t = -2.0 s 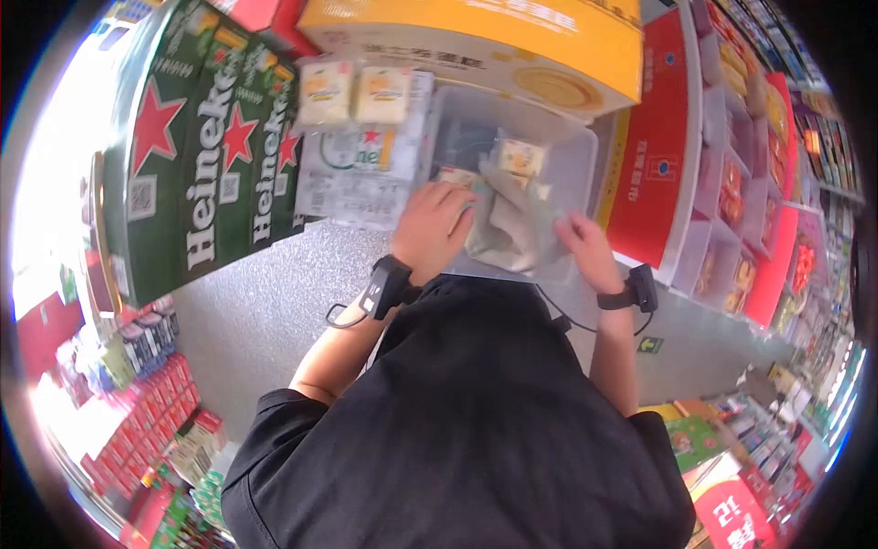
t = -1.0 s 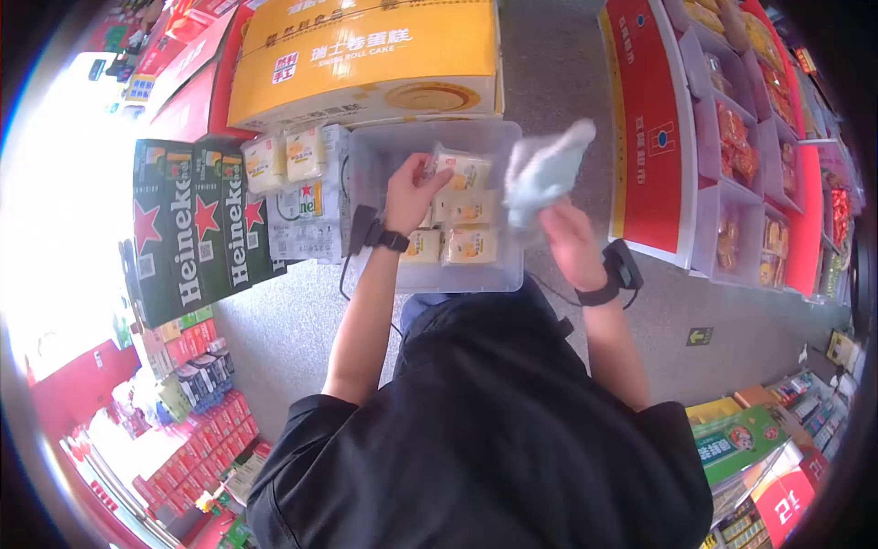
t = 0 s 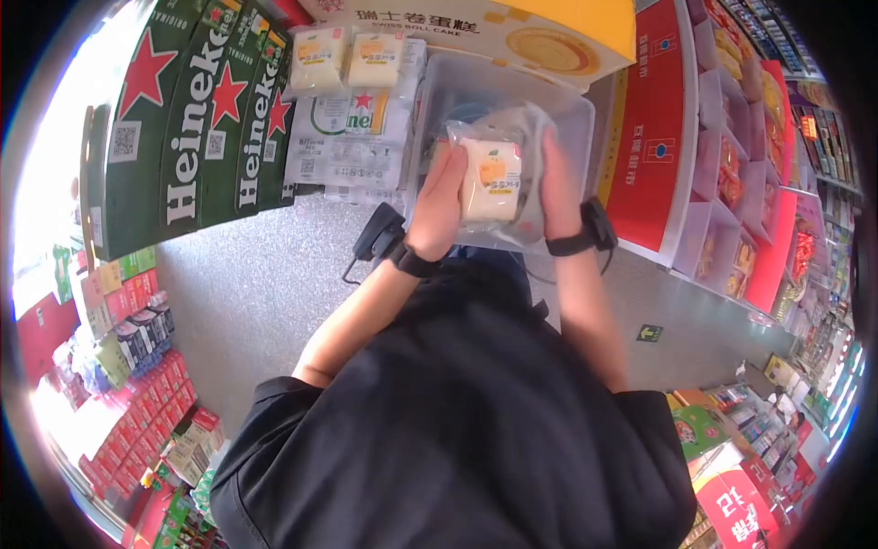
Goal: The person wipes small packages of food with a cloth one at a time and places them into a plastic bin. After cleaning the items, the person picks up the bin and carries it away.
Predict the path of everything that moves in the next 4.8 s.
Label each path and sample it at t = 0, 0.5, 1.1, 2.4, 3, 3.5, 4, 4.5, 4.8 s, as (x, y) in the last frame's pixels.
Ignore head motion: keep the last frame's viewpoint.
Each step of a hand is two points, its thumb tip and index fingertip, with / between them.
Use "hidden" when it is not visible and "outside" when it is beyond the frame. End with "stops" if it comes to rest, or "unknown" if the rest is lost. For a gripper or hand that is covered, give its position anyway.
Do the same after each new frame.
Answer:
pale grey-green cloth: (528, 151) (452, 145) (517, 168) (529, 97) (474, 171) (437, 219) (484, 163) (458, 141) (467, 189)
wrapped white cake with orange label: (490, 178) (482, 178) (473, 178) (475, 177) (450, 183) (418, 144) (444, 157) (438, 150) (412, 158)
left hand: (454, 151)/(479, 142) (446, 141)/(464, 117) (473, 166)/(470, 139) (460, 151)/(484, 132) (430, 156)/(460, 137) (398, 125)/(417, 104) (441, 130)/(413, 97) (440, 134)/(416, 103) (416, 141)/(393, 109)
right hand: (553, 132)/(526, 131) (454, 205)/(462, 163) (555, 175)/(506, 153) (512, 144)/(486, 121) (469, 189)/(471, 155) (467, 213)/(448, 204) (490, 184)/(461, 165) (455, 182)/(447, 151) (505, 190)/(475, 191)

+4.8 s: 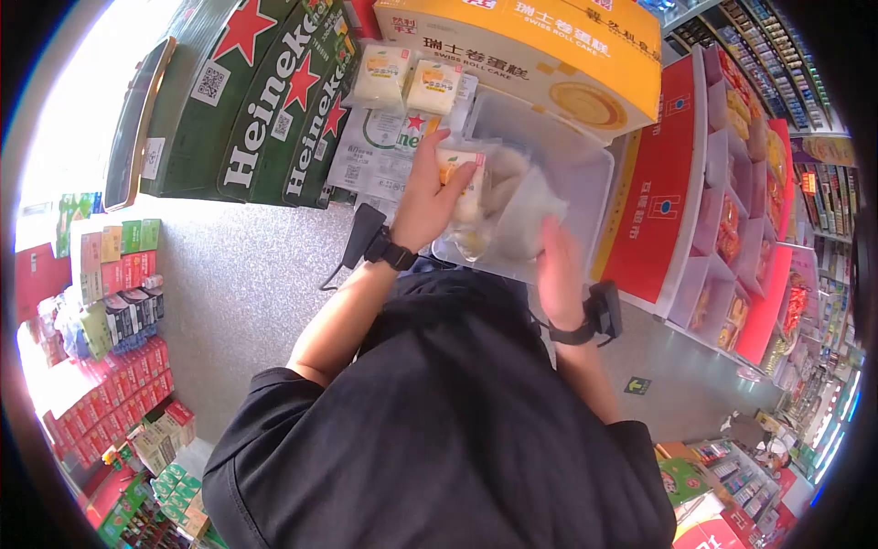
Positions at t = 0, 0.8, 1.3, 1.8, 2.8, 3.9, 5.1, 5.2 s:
pale grey-green cloth: (521, 210) (540, 210) (556, 204) (556, 204) (547, 214) (602, 254) (577, 224) (569, 245)
wrapped white cake with orange label: (460, 181) (433, 172) (446, 147) (428, 75) (432, 84) stops
wrapped white cake with orange label: hidden (485, 187) (485, 187) (485, 187) (485, 187) (534, 191) (529, 209) (530, 221)
left hand: (469, 165)/(450, 134) (442, 160)/(420, 125) (455, 161)/(409, 109) (426, 97)/(415, 57) (488, 208)/(497, 197) (524, 196)/(523, 181) (520, 213)/(517, 204) (519, 214)/(516, 207)
right hand: (544, 219)/(517, 217) (594, 210)/(587, 206) (455, 189)/(475, 134) (439, 104)/(454, 87) (598, 220)/(587, 214) (607, 253)/(599, 231) (528, 232)/(542, 204) (547, 233)/(555, 204)

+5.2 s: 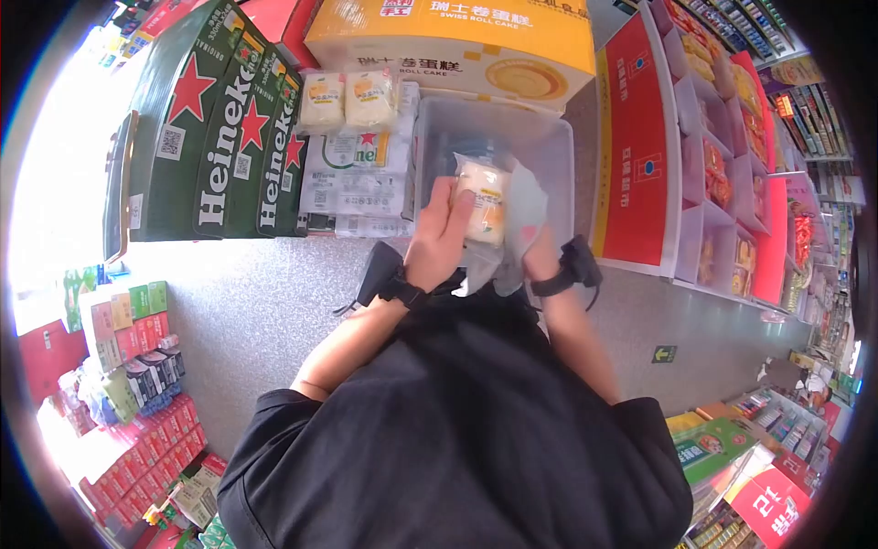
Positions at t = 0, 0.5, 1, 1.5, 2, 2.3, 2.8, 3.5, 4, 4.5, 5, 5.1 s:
pale grey-green cloth: (521, 213) (511, 216) (507, 220) (463, 190) (493, 236) (480, 213) (469, 179) (483, 205) (512, 195) (511, 193) (472, 163) (473, 172)
wrapped white cake with orange label: (481, 200) (473, 232) (452, 202) (457, 217) (463, 232) (448, 170) (459, 167) (473, 162) (495, 162) (465, 201) (445, 187) (436, 181)
left hand: (469, 196)/(468, 191) (470, 210)/(469, 207) (431, 200)/(435, 189) (454, 218)/(456, 195) (469, 235)/(467, 208) (446, 192)/(430, 149) (443, 142)/(431, 106) (479, 159)/(466, 122) (496, 190)/(490, 158) (459, 163)/(473, 150) (435, 151)/(462, 144) (428, 148)/(455, 141)
right hand: (508, 210)/(513, 181) (504, 212)/(504, 187) (508, 214)/(511, 188) (472, 212)/(484, 182) (490, 204)/(478, 198) (475, 202)/(457, 182) (462, 210)/(449, 183) (502, 178)/(464, 163) (529, 166)/(509, 164) (530, 168)/(524, 171) (470, 215)/(474, 200) (493, 222)/(490, 219)

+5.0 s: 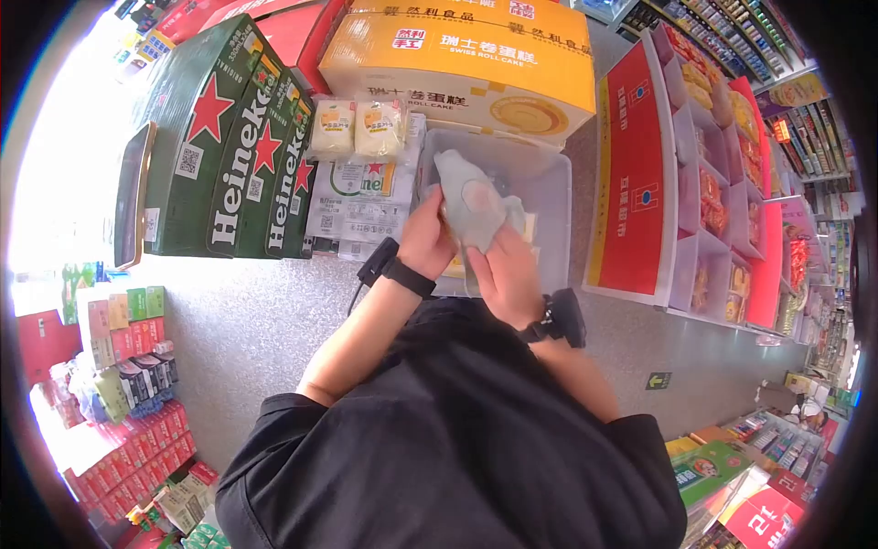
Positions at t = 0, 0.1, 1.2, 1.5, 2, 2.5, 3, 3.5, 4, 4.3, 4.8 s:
pale grey-green cloth: (475, 202) (474, 209) (445, 189) (445, 237) (474, 225) (474, 225) (474, 225) (498, 233) (620, 255) (594, 262) (484, 224)
wrapped white cake with orange label: (447, 220) (439, 213) (409, 207) (401, 205) (386, 220) (334, 203) stops
wrapped white cake with orange label: hidden hidden hidden hidden hidden hidden hidden hidden (471, 260) (478, 235) (454, 198)
left hand: (440, 186)/(465, 179) (433, 182)/(459, 176) (406, 177)/(442, 159) (362, 177)/(403, 166) (349, 208)/(368, 192) (328, 234)/(314, 210) (353, 245)/(327, 207) (452, 274)/(456, 260) (458, 257)/(458, 241) (477, 248)/(463, 219) (447, 214)/(456, 197)
right hand: (470, 250)/(475, 236) (491, 257)/(489, 253) (451, 246)/(441, 229) (479, 262)/(468, 254) (397, 258)/(413, 206) (339, 229)/(350, 190) (405, 239)/(417, 220) (550, 236)/(544, 242) (680, 281)/(666, 260) (644, 267)/(622, 242) (470, 244)/(487, 204)

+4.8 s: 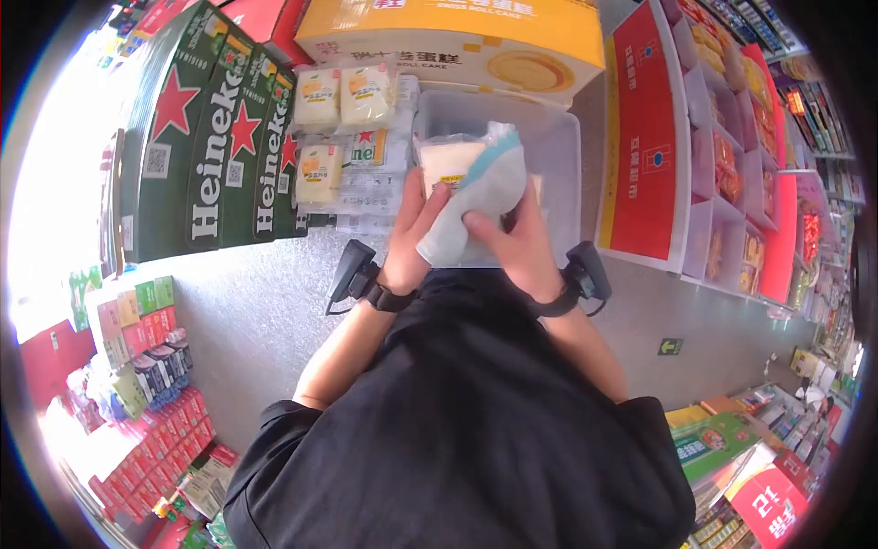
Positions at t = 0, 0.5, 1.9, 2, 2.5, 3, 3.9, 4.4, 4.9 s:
pale grey-green cloth: (480, 195) (491, 136) (509, 169) (475, 160) (478, 236) (496, 169) (468, 139) (503, 175) (487, 202)
wrapped white cake with orange label: (449, 165) (470, 195) (466, 212) (474, 223) (440, 166) (463, 204) (461, 198) (460, 194) (451, 189)
left hand: (440, 182)/(451, 163) (457, 180)/(461, 164) (452, 165)/(465, 156) (465, 174)/(466, 152) (397, 129)/(451, 130) (461, 182)/(455, 172) (451, 169)/(458, 143) (457, 159)/(471, 151) (434, 162)/(445, 147)
right hand: (468, 215)/(486, 170) (502, 138)/(480, 136) (530, 177)/(497, 163) (499, 179)/(478, 161) (513, 247)/(501, 224) (498, 181)/(472, 182) (475, 157)/(454, 143) (503, 176)/(478, 162) (496, 201)/(468, 195)

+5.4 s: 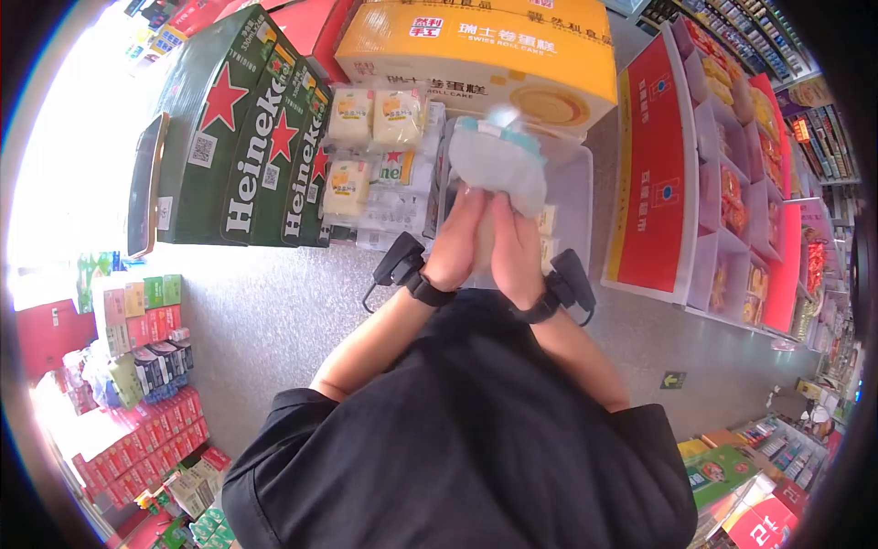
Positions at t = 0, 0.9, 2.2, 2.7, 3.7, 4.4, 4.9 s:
pale grey-green cloth: (497, 162) (483, 216) (406, 223) (647, 251) (581, 187) (535, 214) (556, 198)
wrapped white cake with orange label: (481, 236) (450, 162) (344, 177) (340, 184) stops
wrapped white cake with orange label: (537, 217) (537, 217) (537, 217) (537, 217) (518, 218) (466, 182) (509, 194)
left hand: (475, 188)/(489, 167) (441, 154)/(445, 138) (343, 205)/(343, 173) (506, 208)/(510, 190) (511, 187)/(535, 181) (439, 174)/(458, 154) (484, 199)/(491, 177)
right hand: (499, 197)/(484, 179) (478, 258)/(469, 233) (385, 228)/(393, 203) (712, 273)/(686, 231) (562, 220)/(561, 196) (597, 245)/(573, 210) (565, 201)/(539, 175)

